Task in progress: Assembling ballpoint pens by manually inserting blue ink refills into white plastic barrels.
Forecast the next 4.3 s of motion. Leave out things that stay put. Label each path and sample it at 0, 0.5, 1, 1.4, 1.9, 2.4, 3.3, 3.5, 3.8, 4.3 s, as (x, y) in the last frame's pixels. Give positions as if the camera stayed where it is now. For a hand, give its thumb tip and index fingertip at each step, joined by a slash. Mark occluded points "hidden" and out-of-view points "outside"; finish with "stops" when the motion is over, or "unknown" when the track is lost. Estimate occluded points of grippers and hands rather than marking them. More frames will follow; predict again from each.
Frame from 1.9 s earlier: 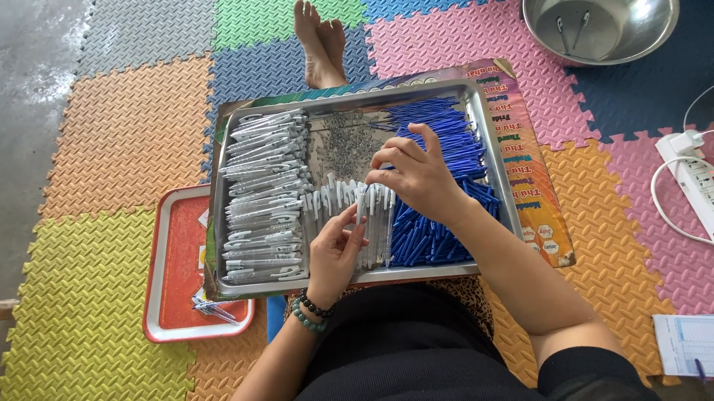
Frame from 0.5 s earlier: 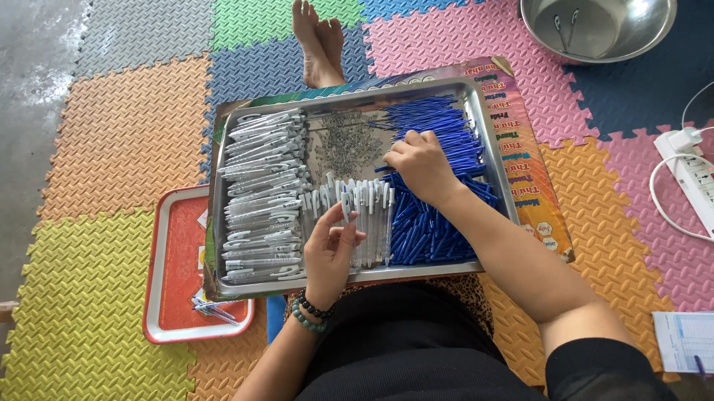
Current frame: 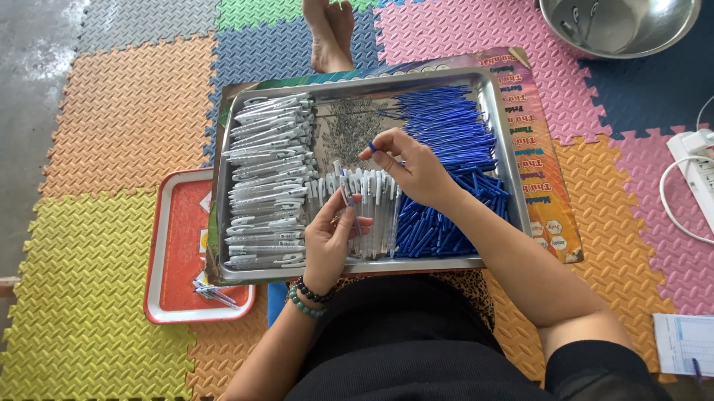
white and clear pen barrel: (349, 203) (356, 204) (363, 208) (368, 208) (373, 207) (384, 179) stops
blue pen plunger: (373, 147) (363, 164) (368, 178) (376, 179) (380, 168) (394, 142) (385, 147) stops
left hand: (348, 209)/(343, 186) (355, 212)/(349, 187) (364, 219)/(356, 190) (368, 223)/(362, 193) (371, 221)/(369, 194) (384, 187)/(386, 170) stops
right hand: (374, 156)/(372, 151) (369, 168)/(363, 165) (379, 170)/(370, 171) (386, 170)/(375, 173) (384, 163)/(379, 148) (395, 136)/(394, 120) (388, 142)/(384, 138) (388, 142)/(384, 139) stops

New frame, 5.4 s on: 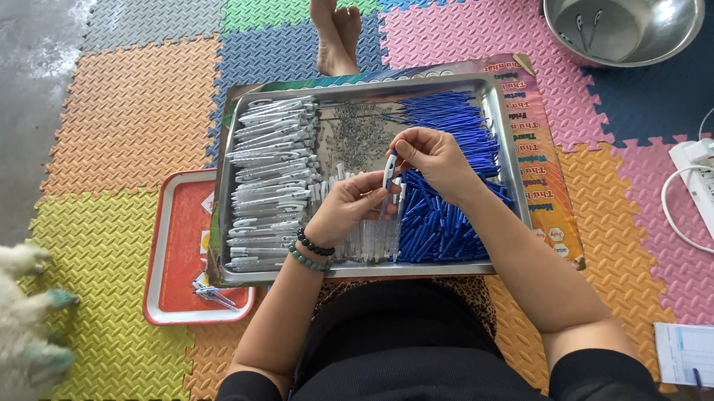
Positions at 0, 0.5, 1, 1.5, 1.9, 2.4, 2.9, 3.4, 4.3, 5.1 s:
white and clear pen barrel: (386, 184) (383, 182) (377, 177) (177, 175) (200, 281) hidden hidden hidden hidden hidden
white and clear pen barrel: hidden hidden hidden hidden hidden hidden hidden (366, 179) (354, 169) (366, 162)
left hand: (382, 191)/(390, 174) (380, 188)/(387, 173) (374, 179)/(382, 167) (193, 191)/(182, 181) (200, 265)/(183, 270) (259, 239)/(219, 230) (361, 222)/(350, 217) (365, 200)/(361, 175) (373, 174)/(367, 164) (360, 183)/(348, 151)
right hand: (396, 144)/(392, 145) (395, 146)/(391, 148) (404, 131)/(397, 127) (388, 154)/(391, 153) (390, 155)/(394, 155) (393, 159)/(394, 155) (389, 152)/(385, 151) (392, 153)/(387, 144) (383, 160)/(376, 158) (380, 154)/(373, 156)

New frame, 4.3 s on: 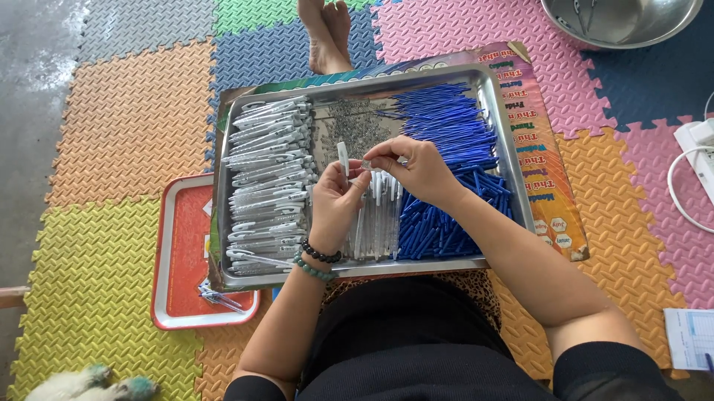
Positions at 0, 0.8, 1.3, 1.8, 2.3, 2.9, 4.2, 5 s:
white and clear pen barrel: (346, 169) (358, 162) (378, 161) (339, 178) (340, 196) (361, 201) (359, 208) (370, 212)
left hand: (365, 173)/(359, 163) (352, 183)/(339, 152) (253, 243)/(255, 235) (348, 197)/(348, 182) (352, 215)/(350, 193) (365, 223)/(358, 194) (363, 224)/(356, 199) (369, 226)/(367, 200)
right hand: (374, 159)/(366, 157) (371, 153)/(364, 156) (379, 145)/(381, 143) (369, 136)/(368, 133) (390, 168)/(393, 165) (353, 169)/(351, 153) (422, 119)/(424, 116) (411, 118)/(405, 120)

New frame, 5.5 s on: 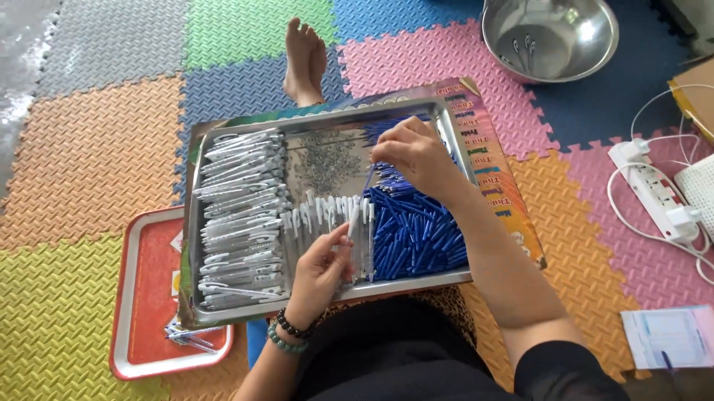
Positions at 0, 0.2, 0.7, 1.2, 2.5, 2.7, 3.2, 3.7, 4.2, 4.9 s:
white and clear pen barrel: (351, 229) (354, 230) (351, 228) (331, 230) (346, 230) (345, 230) (341, 228) (345, 231) (172, 248) (177, 344)
thin blue ink refill: (368, 182) (370, 184) (357, 198) hidden hidden hidden hidden hidden hidden hidden
blue pen plunger: hidden hidden hidden hidden (349, 191) (347, 192) (342, 200) (345, 205) hidden hidden
left hand: (347, 248)/(348, 222) (347, 247)/(350, 222) (346, 247)/(347, 223) (331, 245)/(331, 226) (342, 249)/(342, 228) (341, 249)/(342, 227) (338, 247)/(338, 226) (339, 249)/(341, 228) (194, 260)/(199, 255) (174, 334)/(151, 344)
right hand: (376, 155)/(370, 157) (373, 161)/(370, 163) (361, 186)/(350, 185) (389, 212)/(400, 206) (351, 188)/(346, 174) (351, 188)/(344, 176) (348, 198)/(342, 193) (351, 202)/(344, 198) (377, 164)/(370, 157) (365, 179)/(369, 177)

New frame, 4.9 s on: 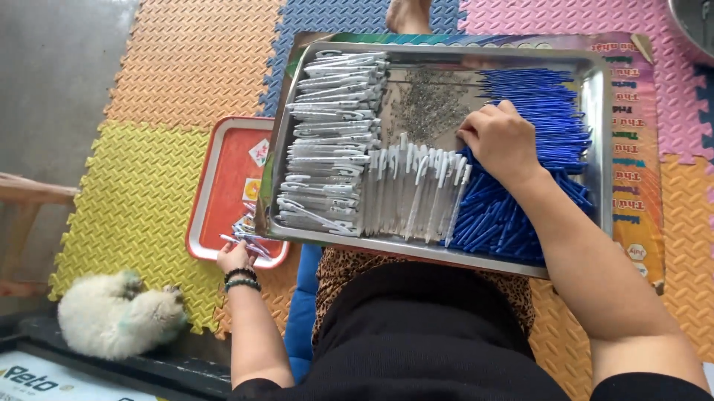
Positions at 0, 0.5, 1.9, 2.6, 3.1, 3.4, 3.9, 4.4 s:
thin blue ink refill: hidden hidden hidden hidden (488, 109) (472, 116) (473, 118) hidden
left hand: (242, 236)/(223, 238) (196, 176)/(180, 166) (429, 197)/(428, 172) (429, 196)/(425, 170) (432, 200)/(429, 170) (432, 201)/(431, 170) (435, 204)/(436, 174) (428, 199)/(423, 170)
right hand: (462, 131)/(467, 130) (463, 121)/(463, 115) (456, 144)/(449, 135) (513, 140)/(516, 137) (475, 113)/(469, 118) (463, 119)/(451, 134) (463, 140)/(455, 143) (462, 122)/(466, 120)

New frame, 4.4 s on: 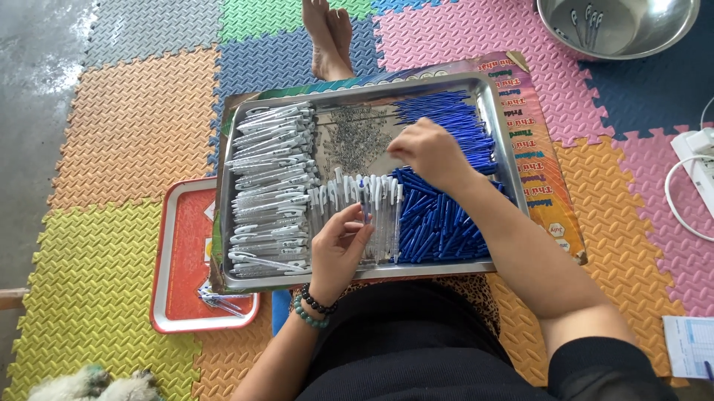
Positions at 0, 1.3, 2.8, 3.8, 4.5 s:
blue pen plunger: hidden (386, 170) (375, 171) (372, 166) (361, 187)
left hand: (370, 228)/(360, 202) (361, 224)/(356, 195) (357, 224)/(364, 198) (353, 223)/(360, 199) (359, 227)/(366, 203)
right hand: (387, 154)/(390, 152) (384, 147)/(373, 136) (377, 156)/(372, 151) (378, 154)/(367, 151) (361, 173)/(350, 165)

